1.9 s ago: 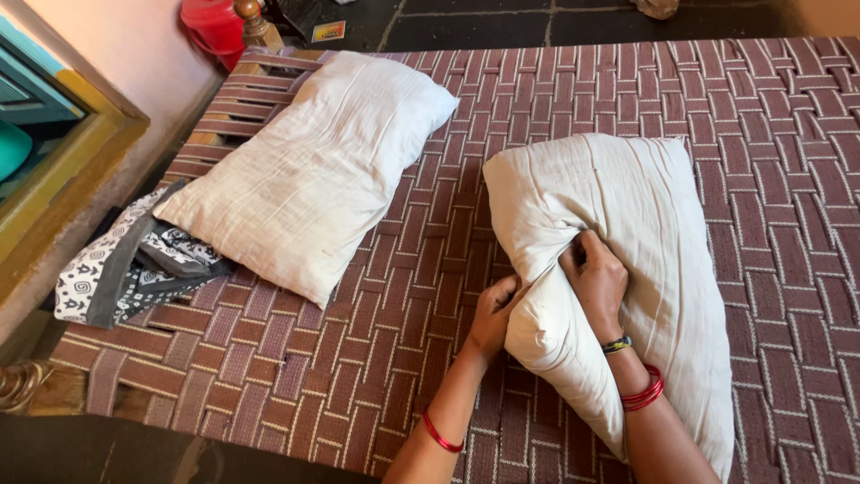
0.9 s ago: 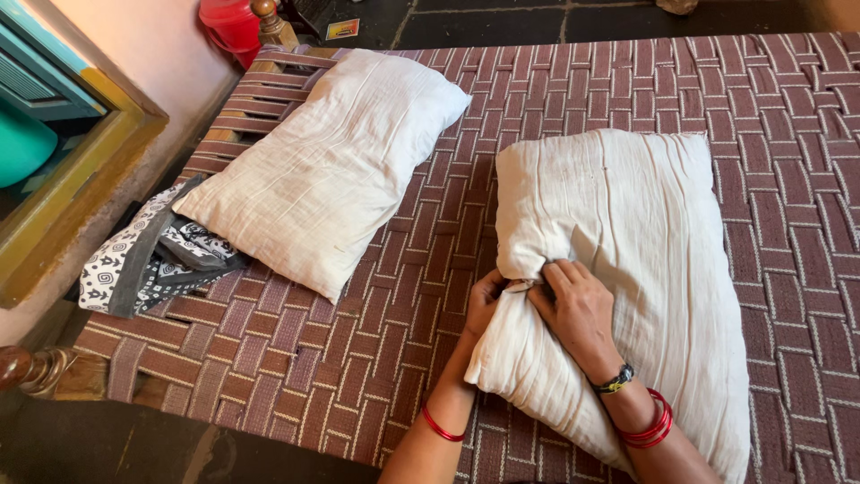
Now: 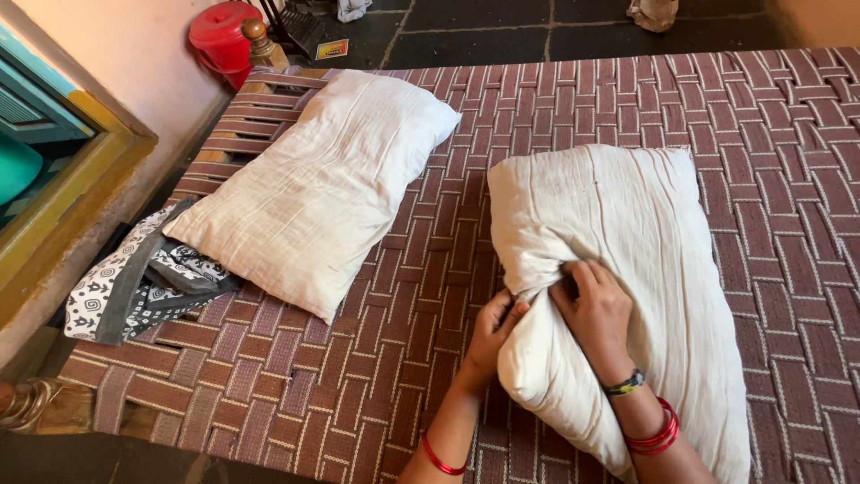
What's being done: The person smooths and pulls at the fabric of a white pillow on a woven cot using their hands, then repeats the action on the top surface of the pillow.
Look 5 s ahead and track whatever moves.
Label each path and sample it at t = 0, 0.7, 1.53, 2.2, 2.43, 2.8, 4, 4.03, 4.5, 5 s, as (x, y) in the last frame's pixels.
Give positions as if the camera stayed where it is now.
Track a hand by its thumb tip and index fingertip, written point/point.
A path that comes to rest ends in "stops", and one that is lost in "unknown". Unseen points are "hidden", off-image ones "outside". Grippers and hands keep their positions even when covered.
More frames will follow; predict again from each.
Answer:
white pillow: (628, 289) (607, 293) (615, 295) (614, 295) (611, 294) (666, 312) (682, 313) (679, 311) (606, 297) (603, 302)
left hand: (528, 305)/(534, 293) (490, 291)/(492, 281) (511, 312)/(513, 297) (514, 314)/(517, 302) (510, 312)/(505, 288) (567, 337)/(571, 317) (598, 358)/(604, 341) (593, 354)/(599, 336) (524, 319)/(520, 304) (521, 318)/(522, 301)
right hand: (557, 282)/(569, 271) (520, 329)/(521, 321) (535, 310)/(539, 293) (538, 304)/(541, 287) (526, 318)/(527, 311) (577, 327)/(595, 308) (627, 353)/(637, 350) (619, 349)/(629, 346) (534, 316)/(531, 318) (532, 307)/(540, 299)

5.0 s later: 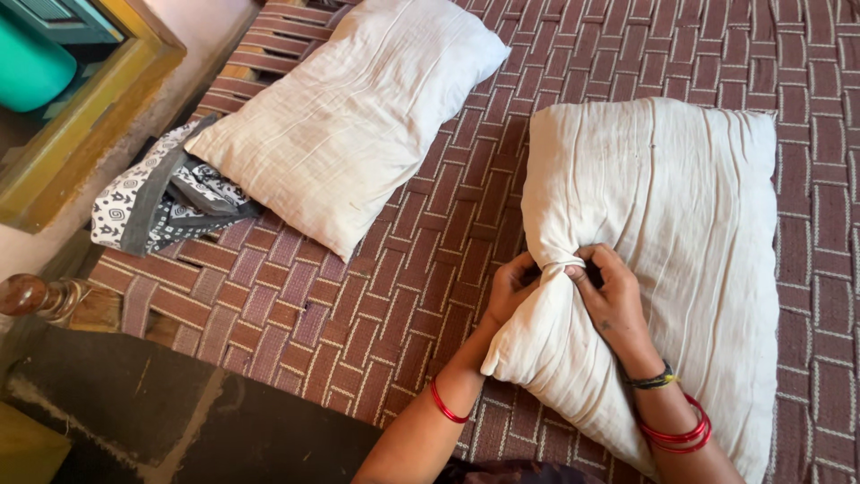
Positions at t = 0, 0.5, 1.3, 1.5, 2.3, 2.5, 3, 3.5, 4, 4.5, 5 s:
white pillow: (648, 269) (651, 270) (653, 269) (652, 267) (649, 267) (647, 265) (655, 271) (649, 274) (640, 288) stops
left hand: (552, 275)/(555, 258) (551, 272)/(549, 252) (551, 276)/(554, 255) (547, 267)/(541, 249) (527, 253)/(521, 251) (528, 257)/(534, 249) (523, 250)/(529, 238) (519, 250)/(534, 249) (487, 223)/(521, 215) (497, 223)/(524, 227) (535, 242)/(521, 226)
right hand: (567, 266)/(577, 259) (565, 276)/(570, 267) (578, 277)/(574, 260) (580, 281)/(569, 267) (581, 263)/(579, 261) (570, 268)/(574, 259) (565, 281)/(563, 255) (523, 357)/(534, 280) (630, 227)/(679, 177) (546, 203)/(573, 150) (652, 277)/(647, 267)

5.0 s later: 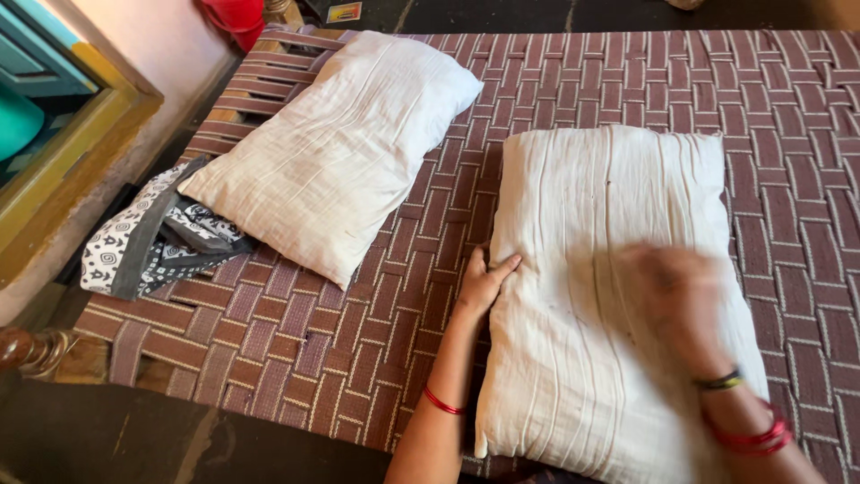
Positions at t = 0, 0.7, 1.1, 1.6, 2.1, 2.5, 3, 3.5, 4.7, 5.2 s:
white pillow: (618, 293) (653, 259) (702, 224) (650, 289) (656, 278) (643, 275) (639, 269) (612, 253) (631, 258) (622, 258)
left hand: (518, 257)/(504, 245) (510, 258)/(522, 242) (536, 297)/(524, 225) (509, 240)/(529, 238) (529, 242)/(535, 232) (540, 256)/(521, 234) (507, 232)/(525, 233) unknown
right hand: (626, 279)/(620, 272) (735, 238)/(732, 197) (704, 283)/(707, 240) (556, 256)/(559, 212) (555, 242)/(569, 221) (550, 303)/(552, 284) (561, 363)/(574, 297) (553, 283)/(557, 258) (561, 237)/(570, 219) (554, 263)/(557, 252)

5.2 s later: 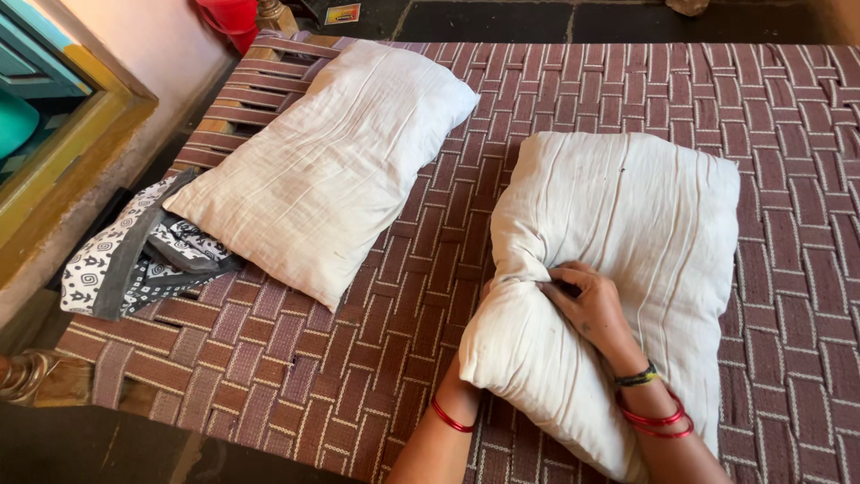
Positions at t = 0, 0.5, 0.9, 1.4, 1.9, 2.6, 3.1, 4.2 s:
right hand: (545, 288)/(549, 276) (548, 289)/(553, 281) (575, 296)/(568, 297) (550, 291)/(561, 277) (548, 292)/(554, 278) (542, 293)/(558, 275) (566, 288)/(562, 280) (552, 309)/(543, 296)

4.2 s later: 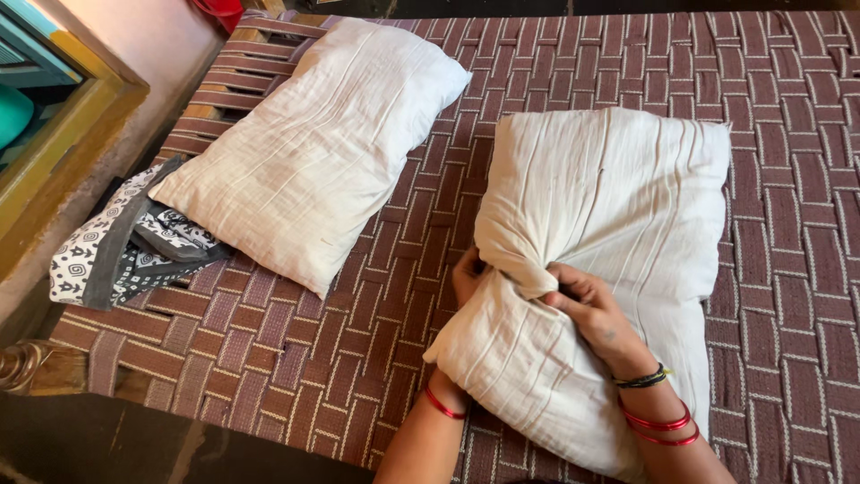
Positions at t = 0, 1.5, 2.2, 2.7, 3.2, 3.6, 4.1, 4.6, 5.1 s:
right hand: (545, 295)/(536, 282) (545, 282)/(540, 280) (539, 273)/(551, 263) (539, 281)/(544, 279) (551, 280)/(550, 284) (538, 276)/(553, 269) (548, 281)/(546, 282) (534, 278)/(555, 268) (542, 280)/(543, 269)

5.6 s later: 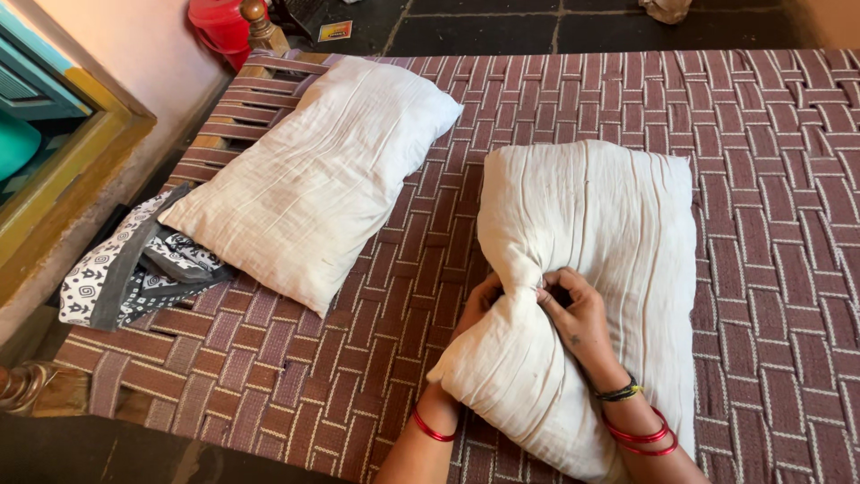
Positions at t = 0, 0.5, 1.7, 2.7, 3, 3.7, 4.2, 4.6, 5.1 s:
left hand: (524, 300)/(525, 278) (502, 274)/(499, 258) (487, 268)/(485, 260) (509, 308)/(506, 303) (495, 279)/(492, 275) (485, 273)/(480, 275) (516, 298)/(509, 298) (511, 302)/(505, 299) (487, 285)/(482, 280)
right hand: (534, 292)/(542, 288) (544, 296)/(542, 293) (542, 288)/(547, 286) (521, 304)/(542, 285) (538, 300)/(540, 296) (555, 284)/(549, 285) (542, 290)/(543, 286) (521, 308)/(537, 291) (543, 300)/(557, 291)

